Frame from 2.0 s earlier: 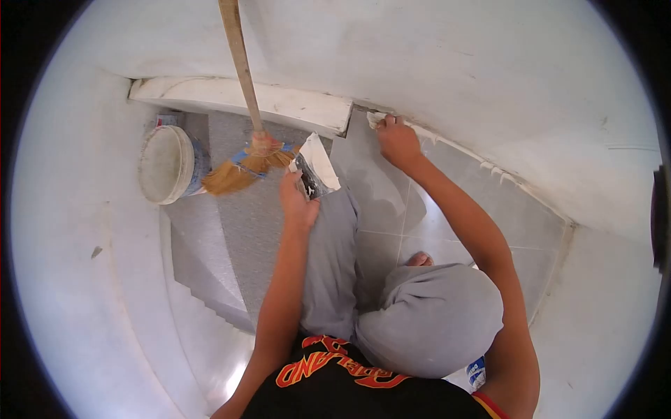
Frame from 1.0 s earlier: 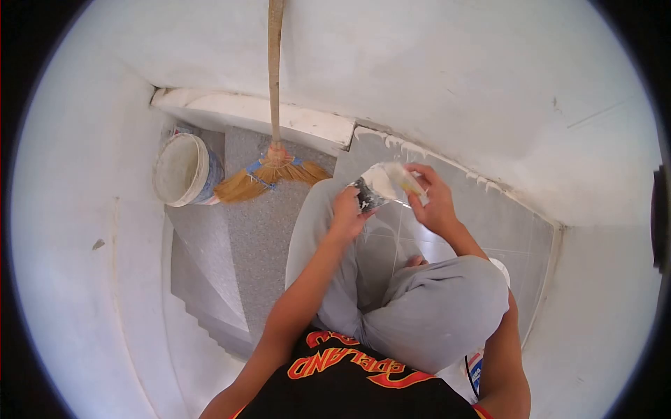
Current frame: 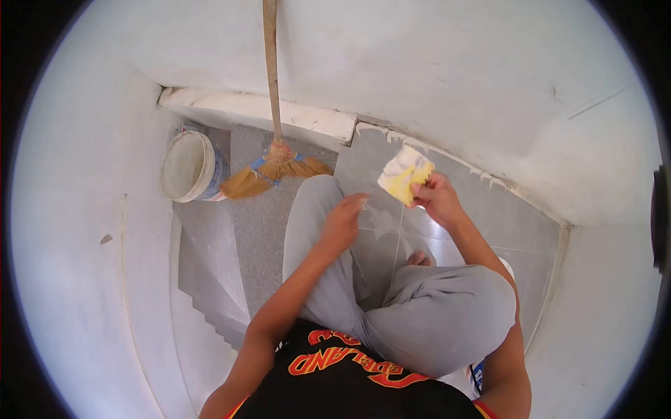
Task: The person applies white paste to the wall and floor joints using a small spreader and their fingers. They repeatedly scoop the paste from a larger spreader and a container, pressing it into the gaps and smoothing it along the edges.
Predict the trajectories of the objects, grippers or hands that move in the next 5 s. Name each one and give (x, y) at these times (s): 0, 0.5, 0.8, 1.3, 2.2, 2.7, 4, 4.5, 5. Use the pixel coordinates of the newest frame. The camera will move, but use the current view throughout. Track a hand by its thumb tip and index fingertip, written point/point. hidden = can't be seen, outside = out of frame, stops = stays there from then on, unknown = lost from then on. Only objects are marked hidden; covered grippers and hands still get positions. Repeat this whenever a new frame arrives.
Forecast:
wide dark metal scraper: (363, 203) (311, 182) (312, 180) (323, 178) (338, 184) (313, 174) (349, 172) (342, 191) (324, 178)
small yellow plastic spreader: (406, 174) (368, 135) (365, 138) (375, 158) (382, 178) (359, 143) (406, 198) (392, 140) (366, 133)
left hand: (361, 204)/(366, 197) (291, 184)/(292, 175) (292, 182)/(294, 175) (304, 177)/(307, 168) (337, 194)/(343, 183) (296, 177)/(296, 170) (336, 174)/(337, 162) (329, 189)/(331, 180) (308, 176)/(311, 169)
right hand: (412, 181)/(406, 180) (380, 140)/(373, 132) (367, 150)/(362, 141) (393, 160)/(390, 159) (389, 184)/(383, 180) (369, 149)/(361, 141) (411, 206)/(407, 198) (398, 150)/(393, 140) (370, 144)/(365, 137)

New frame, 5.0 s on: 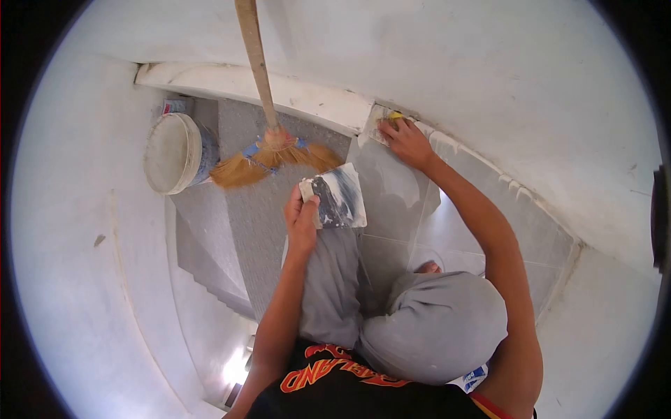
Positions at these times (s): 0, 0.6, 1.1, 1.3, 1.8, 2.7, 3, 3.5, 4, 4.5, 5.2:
wide dark metal scraper: (334, 198) (332, 197) (333, 196) (332, 196) (336, 197) (376, 215) (352, 195) (347, 189) (343, 187) (340, 189) (355, 186)
small yellow plastic spreader: (388, 124) (380, 142) (377, 163) (367, 157) (405, 167) (436, 207) (424, 134) (397, 139) (378, 129) (375, 157) (419, 183)
left hand: (314, 195)/(318, 185) (311, 195)/(314, 181) (310, 197)/(311, 181) (312, 196)/(313, 178) (313, 195)/(317, 180) (371, 225)/(380, 213) (335, 196)/(337, 187) (325, 191)/(329, 183) (320, 195)/(321, 176) (319, 192)/(320, 176) (337, 182)/(344, 173)
right hand: (392, 139)/(387, 129) (382, 153)/(381, 142) (387, 175)/(383, 167) (377, 170)/(368, 160) (423, 178)/(411, 165) (449, 210)/(439, 198) (426, 152)/(427, 141) (410, 148)/(412, 144) (393, 134)/(394, 122) (392, 161)/(389, 153) (440, 198)/(428, 184)

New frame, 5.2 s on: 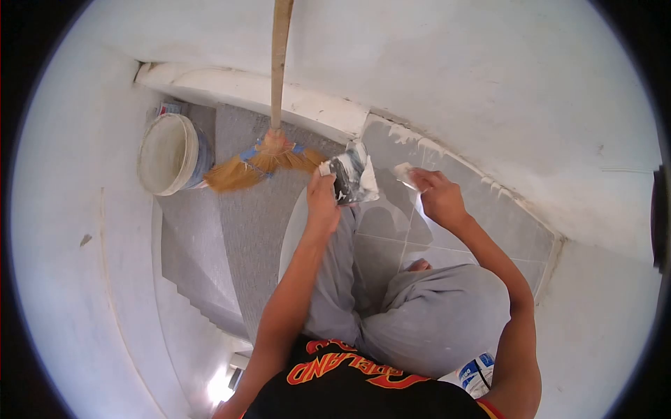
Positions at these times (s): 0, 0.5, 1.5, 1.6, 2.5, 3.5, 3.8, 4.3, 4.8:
wide dark metal scraper: (351, 175) (370, 175) (334, 165) (334, 164) (351, 170) (400, 190) stops
small yellow plastic spreader: (408, 176) (408, 175) (380, 134) (382, 133) (467, 187) (441, 218) stops
left hand: (335, 171)/(341, 163) (358, 186)/(362, 176) (315, 169)/(313, 155) (316, 167)/(313, 154) (332, 167)/(332, 157) (389, 196)/(386, 188) stops
right hand: (428, 189)/(416, 176) (421, 179)/(411, 170) (392, 142)/(393, 138) (394, 142)/(396, 139) (478, 196)/(473, 188) (445, 226)/(442, 212) stops

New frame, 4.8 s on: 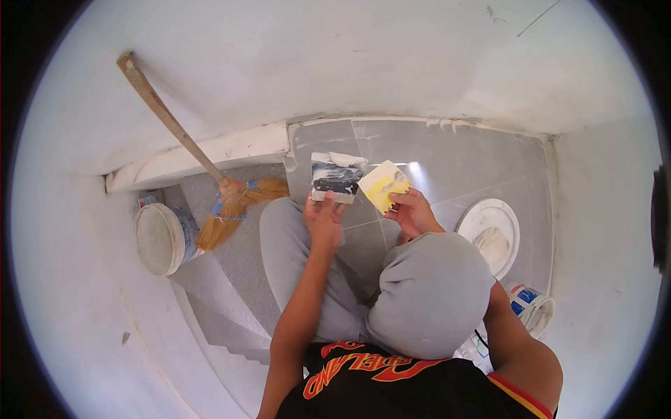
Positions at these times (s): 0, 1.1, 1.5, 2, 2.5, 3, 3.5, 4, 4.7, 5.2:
wide dark metal scraper: (337, 177) (283, 204) (279, 202) (278, 204) (308, 186) (312, 194) (285, 191) (255, 203) (288, 195) (259, 201)
small yellow plastic spreader: (385, 186) (317, 140) (304, 124) (341, 136) (373, 171) (346, 168) (309, 119) (325, 156) (308, 191) (296, 156)
left hand: (330, 190)/(325, 181) (273, 216)/(267, 207) (266, 214)/(261, 203) (258, 205)/(261, 195) (290, 189)/(294, 178) (309, 197)/(304, 186) (276, 194)/(277, 190) (239, 213)/(239, 203) (273, 198)/(278, 188) (245, 206)/(248, 196)
right hand: (394, 192)/(387, 183) (319, 142)/(317, 141) (306, 119)/(303, 118) (347, 140)/(344, 135) (385, 181)/(369, 172) (352, 172)/(345, 168) (326, 111)/(325, 111) (329, 161)/(331, 161) (329, 194)/(310, 184) (305, 161)/(299, 152)

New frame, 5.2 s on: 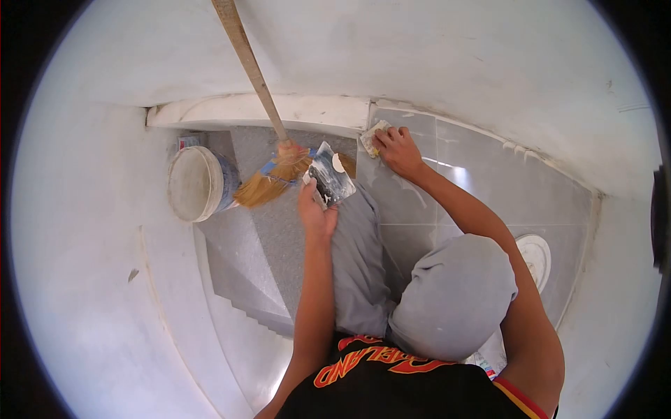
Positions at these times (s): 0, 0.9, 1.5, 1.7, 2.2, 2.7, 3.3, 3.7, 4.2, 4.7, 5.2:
wide dark metal scraper: (329, 176) (407, 199) (403, 199) (402, 210) (387, 206) (319, 191) (318, 191) (318, 192) (317, 191) (342, 190) (358, 195)
small yellow plastic spreader: (374, 138) (438, 205) (503, 304) hidden hidden hidden hidden hidden hidden hidden hidden
left hand: (313, 178)/(318, 167) (392, 192)/(398, 187) (389, 191)/(394, 185) (390, 196)/(398, 189) (363, 193)/(371, 184) (302, 190)/(309, 178) (303, 190)/(309, 176) (303, 190)/(308, 176) (302, 190)/(308, 176) (321, 187)/(330, 174) (339, 185)/(349, 174)
right hand: (382, 146)/(378, 135) (456, 228)/(447, 211) (497, 312)/(508, 312) (513, 272)/(517, 262) (431, 199)/(410, 191) (384, 147)/(367, 136) (377, 147)/(363, 135) (372, 146)/(355, 136) (379, 139)/(359, 130) (387, 195)/(361, 157) (401, 193)/(377, 170)

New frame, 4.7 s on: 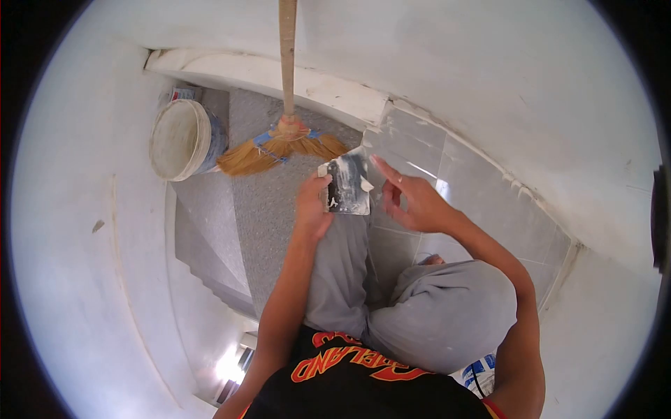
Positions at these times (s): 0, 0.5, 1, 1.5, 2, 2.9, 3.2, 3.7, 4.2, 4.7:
wide dark metal scraper: (347, 182) (363, 192) (326, 161) (322, 159) (322, 159) (362, 172) (343, 164) (341, 161) (338, 159) (364, 176)
left hand: (325, 174)/(337, 162) (346, 177)/(358, 168) (308, 161)/(312, 150) (303, 160)/(311, 150) (305, 159)/(312, 148) (340, 161)/(350, 155) (329, 158)/(339, 152) (327, 156)/(338, 148) (325, 155)/(336, 147) (346, 164)/(359, 155)
right hand: (394, 199)/(378, 154) (410, 201)/(395, 172) (404, 166)/(385, 145) (391, 138)/(368, 124) (385, 138)/(365, 125) (400, 200)/(384, 150) (401, 164)/(400, 136) (392, 145)/(393, 121) (385, 151)/(383, 129) (399, 193)/(398, 151)

